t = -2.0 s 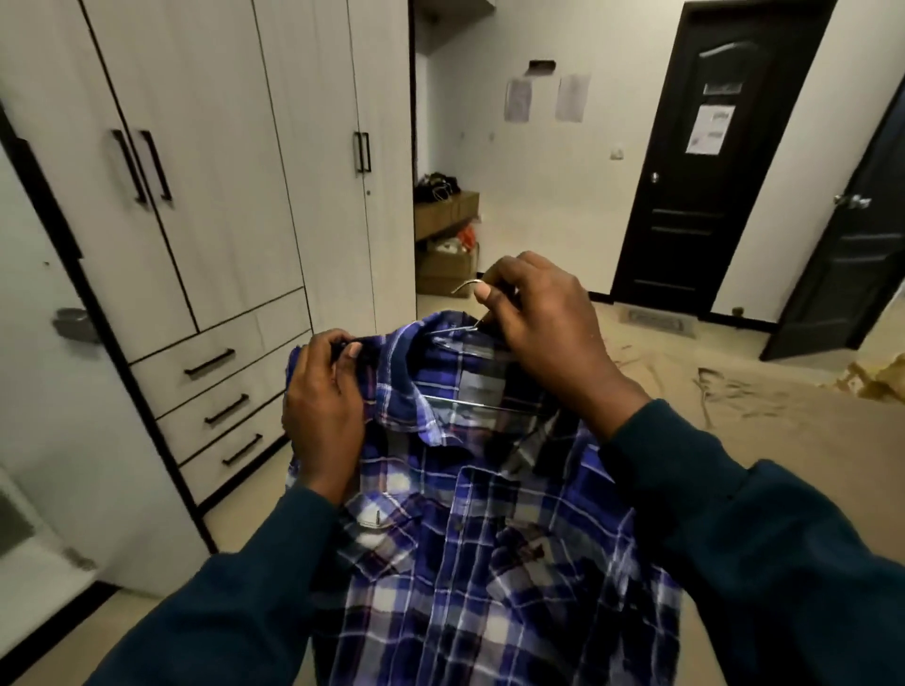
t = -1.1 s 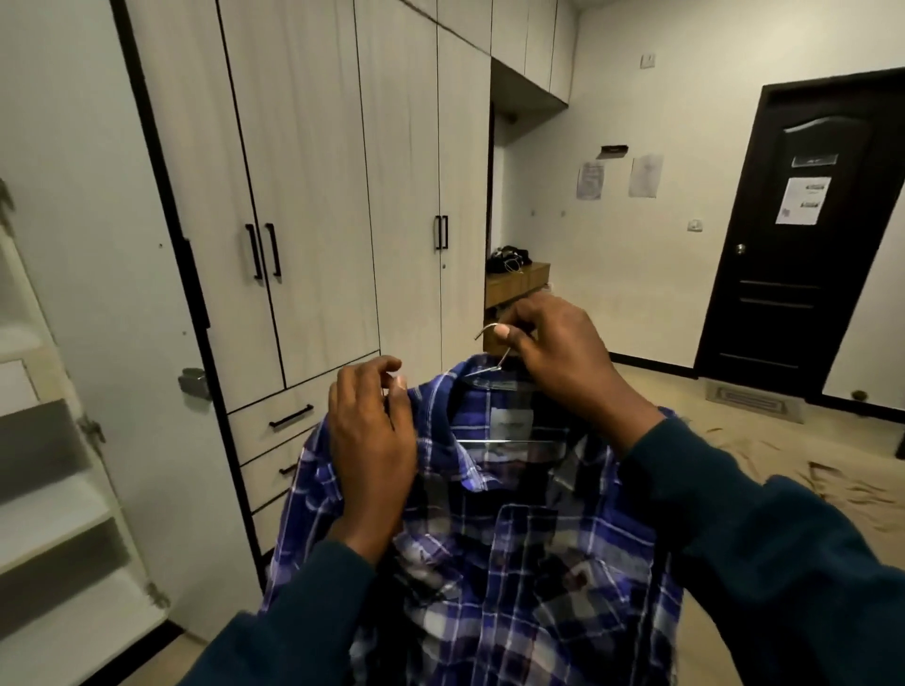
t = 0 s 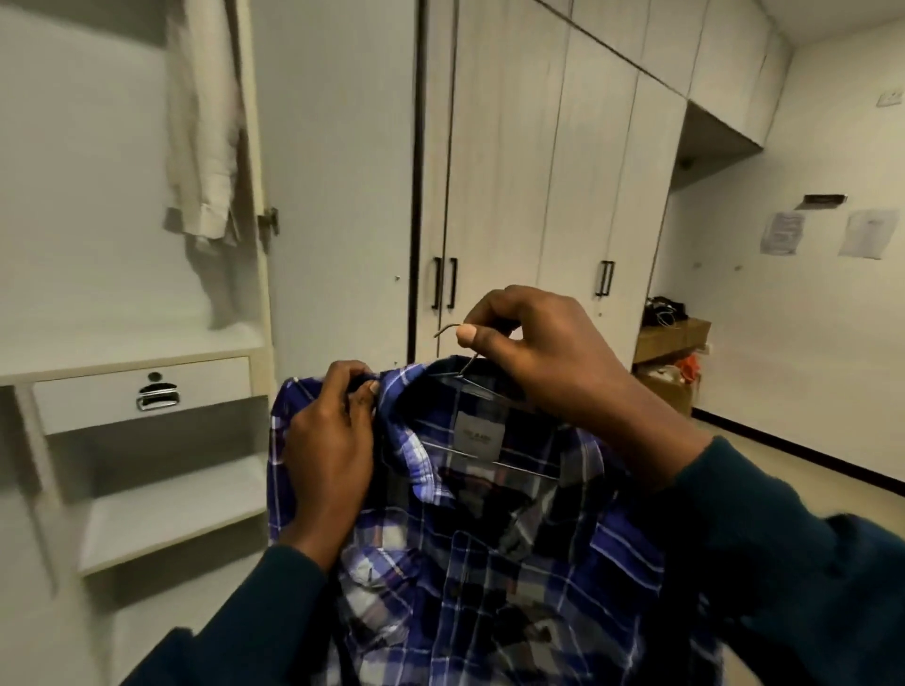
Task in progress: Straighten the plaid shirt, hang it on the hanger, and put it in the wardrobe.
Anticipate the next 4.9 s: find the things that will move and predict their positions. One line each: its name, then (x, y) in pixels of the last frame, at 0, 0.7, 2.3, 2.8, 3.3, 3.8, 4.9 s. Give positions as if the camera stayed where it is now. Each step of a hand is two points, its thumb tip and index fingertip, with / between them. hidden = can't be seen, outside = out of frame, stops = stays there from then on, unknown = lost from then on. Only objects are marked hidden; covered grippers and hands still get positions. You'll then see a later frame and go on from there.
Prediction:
blue plaid shirt: (474, 552) (146, 355) (115, 92) (147, 78) (161, 78) (161, 87) (162, 106)
metal wire hanger: (464, 371) (221, 250) outside outside outside outside outside
left hand: (366, 381)/(370, 375) (134, 208)/(142, 204) (146, 138)/(151, 124) unknown
right hand: (457, 326)/(461, 336) (258, 356)/(252, 344) (158, 4)/outside outside outside outside (186, 124)/(176, 87)

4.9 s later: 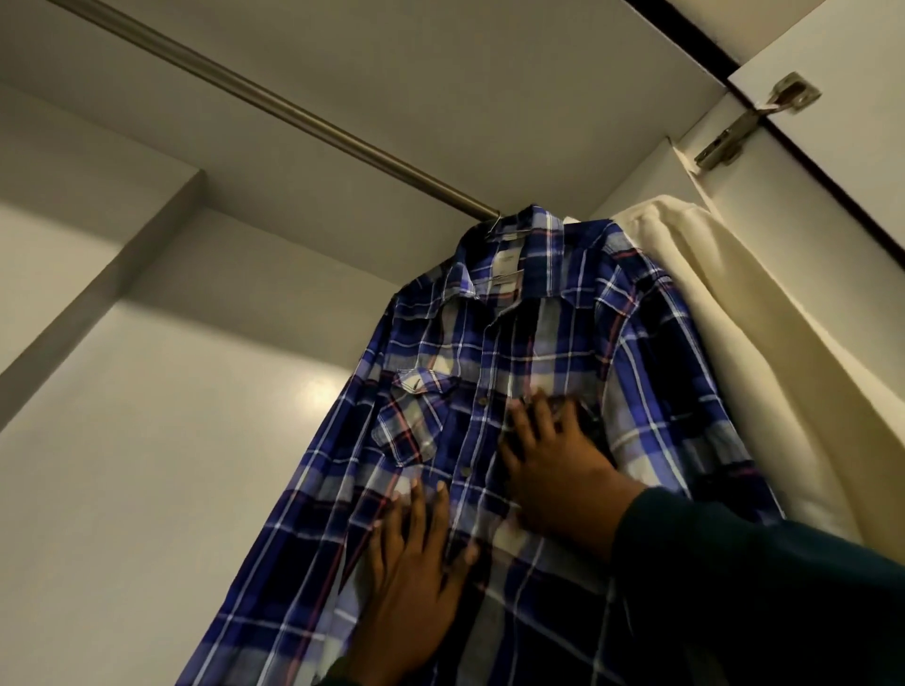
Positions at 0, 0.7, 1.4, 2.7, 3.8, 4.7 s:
blue plaid shirt: (488, 460) (515, 508) (506, 577) outside hidden hidden
left hand: (470, 555)/(440, 481) (486, 642)/(462, 548) outside outside unknown
right hand: (505, 504)/(496, 426) (515, 600)/(497, 490) outside unknown

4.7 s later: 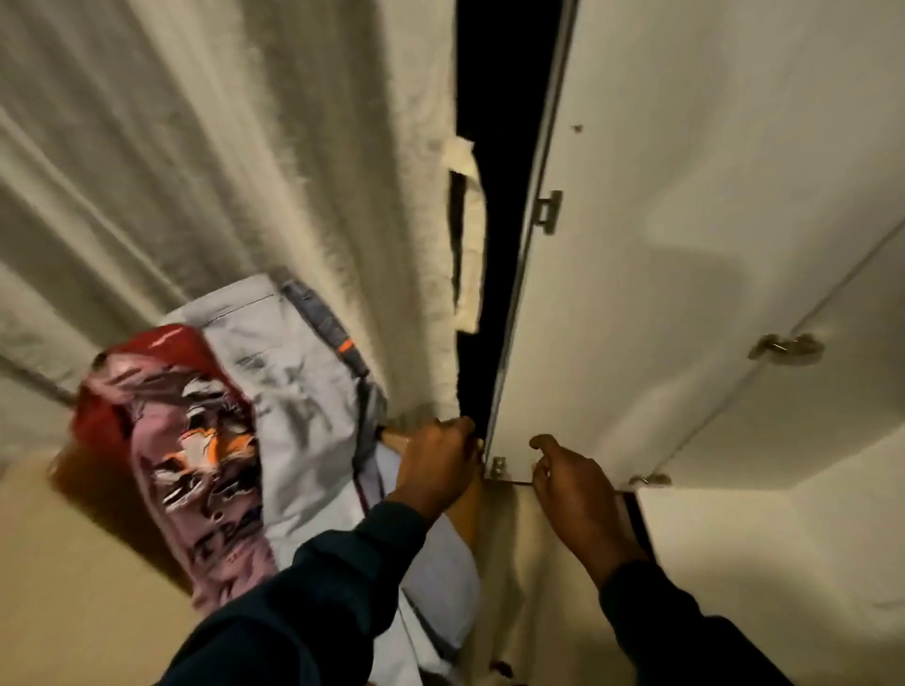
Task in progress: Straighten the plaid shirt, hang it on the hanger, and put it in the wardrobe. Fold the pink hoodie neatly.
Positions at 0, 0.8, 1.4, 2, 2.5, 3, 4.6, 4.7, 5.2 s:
pink printed hoodie: (198, 474) (198, 474) (203, 462) (217, 465) (218, 451) (194, 439) (271, 365) (259, 369) (222, 405)
left hand: (477, 435)/(471, 428) (250, 402)/(241, 404) (173, 402)/(162, 400) (157, 399)/(127, 380) (174, 398)/(125, 395) (134, 389)/(144, 378) outside outside outside/(20, 260)
right hand: (537, 462)/(530, 437) (359, 401)/(355, 396) (195, 396)/(202, 375) (172, 395)/(162, 376) (185, 328)/(189, 339) (93, 241)/(75, 243) (286, 237)/(285, 205) (275, 230)/(302, 203) (240, 286)/(239, 303)

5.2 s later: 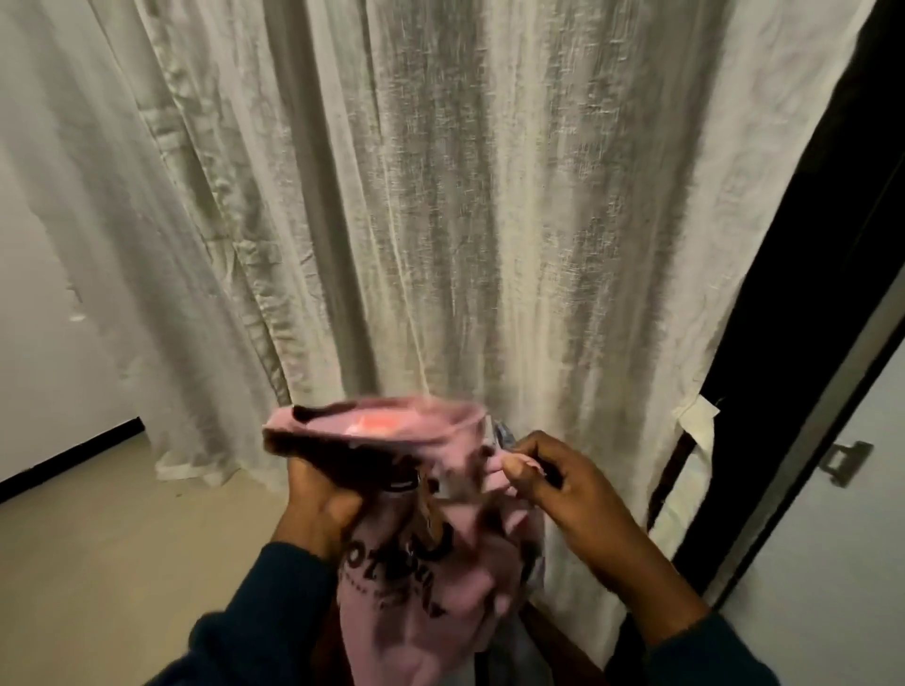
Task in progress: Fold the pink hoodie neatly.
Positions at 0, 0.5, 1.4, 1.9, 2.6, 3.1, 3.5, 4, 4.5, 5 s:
pink printed hoodie: (424, 530) (444, 577) (461, 522) (421, 464) (459, 483) (392, 512) (265, 527) (79, 543) outside outside
left hand: (317, 390)/(370, 383) (464, 363)/(465, 353) (463, 352)/(487, 346) (397, 291)/(430, 278) (353, 297)/(364, 280) (227, 402)/(251, 390) (71, 432)/(88, 414) outside outside outside
right hand: (510, 457)/(508, 474) (487, 486)/(483, 496) (523, 552)/(527, 526) (458, 554)/(435, 532) (593, 406)/(597, 396) (528, 362)/(504, 361) (323, 359)/(305, 352) (67, 378)/(63, 386) outside outside

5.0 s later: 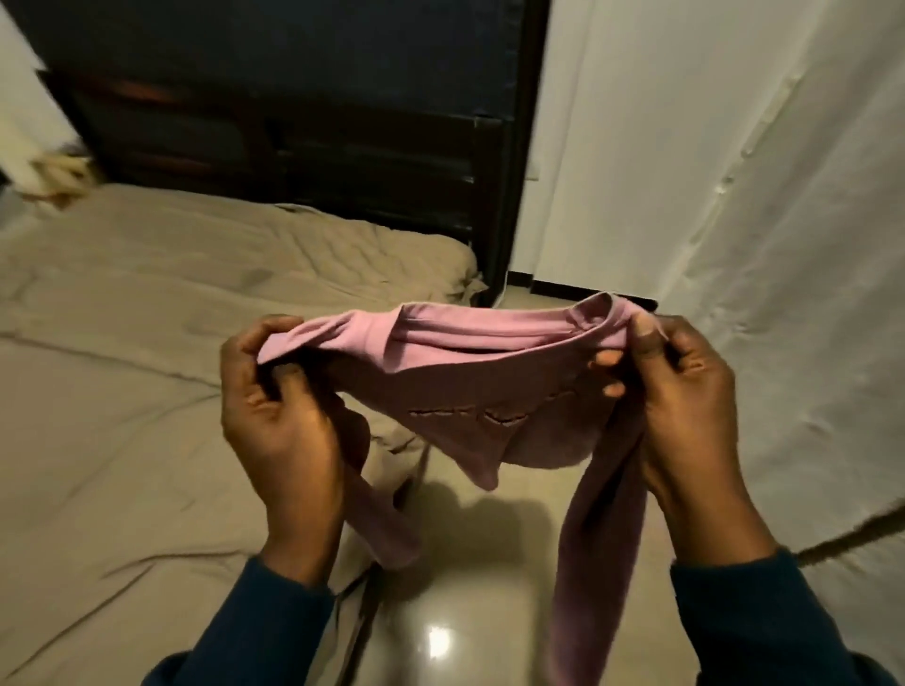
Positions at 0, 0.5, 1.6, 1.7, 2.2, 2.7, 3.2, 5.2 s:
pink printed hoodie: (488, 396) (359, 425) (164, 421) (131, 506) (196, 532) (196, 532) (209, 501) hidden
left hand: (290, 362)/(296, 327) (194, 389)/(194, 369) (60, 561)/(55, 556) (54, 639)/(36, 646) (149, 648)/(151, 642) (203, 502)/(198, 497) (198, 459)/(197, 458) unknown
right hand: (642, 318)/(617, 328) (405, 251)/(395, 263) outside outside (175, 575)/(165, 581) (261, 450)/(252, 448) (271, 399)/(263, 400) unknown

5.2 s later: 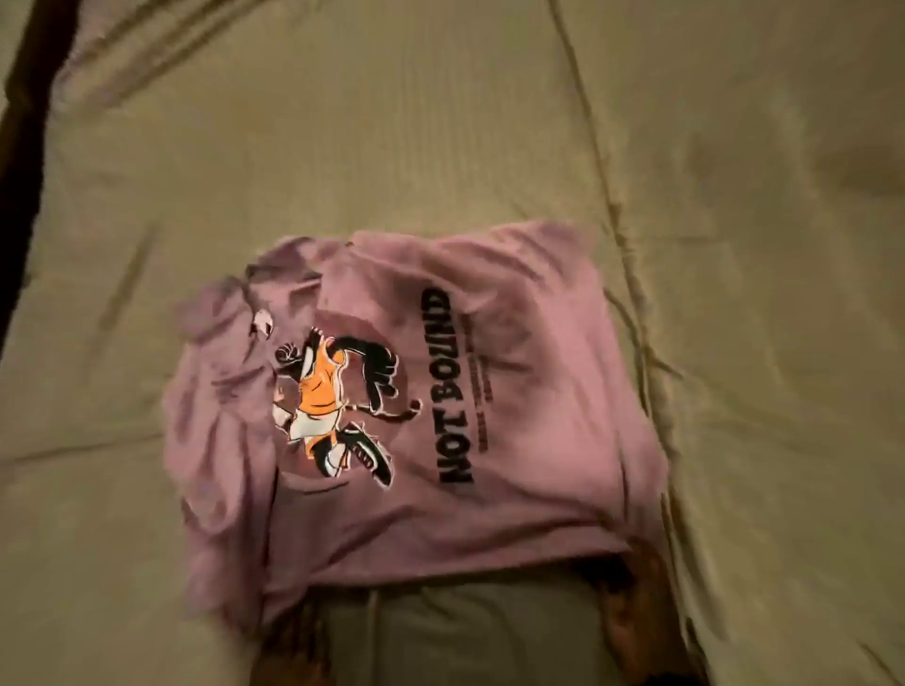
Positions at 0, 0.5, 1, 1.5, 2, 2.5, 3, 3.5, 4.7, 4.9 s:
pink printed hoodie: hidden hidden (413, 426) (416, 441) (416, 441) (407, 415) (379, 400) (373, 393) (373, 417) (373, 421)

